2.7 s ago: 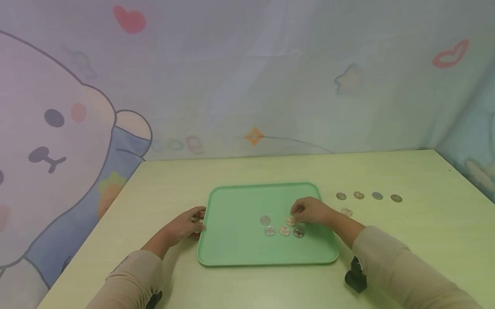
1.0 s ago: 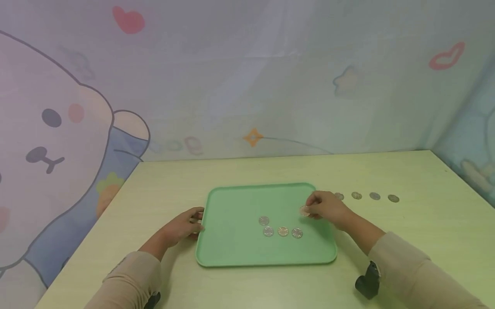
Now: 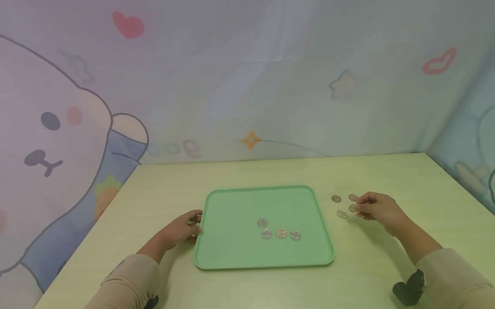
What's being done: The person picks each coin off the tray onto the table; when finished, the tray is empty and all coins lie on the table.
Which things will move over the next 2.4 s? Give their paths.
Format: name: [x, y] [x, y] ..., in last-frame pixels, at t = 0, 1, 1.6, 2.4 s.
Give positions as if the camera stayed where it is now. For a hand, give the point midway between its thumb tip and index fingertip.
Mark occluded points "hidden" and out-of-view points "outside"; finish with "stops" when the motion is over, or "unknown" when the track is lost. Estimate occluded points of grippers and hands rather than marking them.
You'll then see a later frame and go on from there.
right hand: [346, 202] [355, 208] stops

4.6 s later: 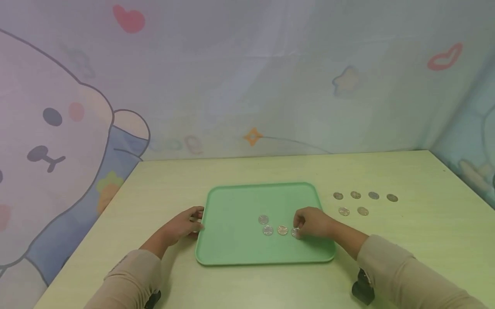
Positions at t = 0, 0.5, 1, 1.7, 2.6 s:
silver coin: [296, 232] [297, 232] [301, 227] [324, 210] [367, 203]
right hand: [291, 227] [293, 226] [297, 219] [319, 205] [357, 199]

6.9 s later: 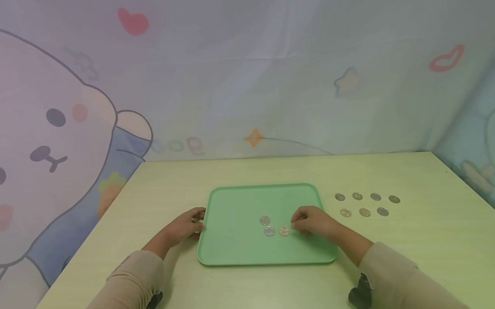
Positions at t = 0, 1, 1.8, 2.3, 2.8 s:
gold coin: [284, 231] [284, 231] [292, 224] [318, 215] [348, 206]

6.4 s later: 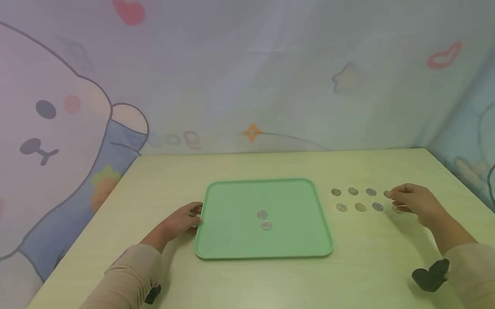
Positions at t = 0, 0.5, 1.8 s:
right hand: [376, 191] [341, 187] [270, 217]

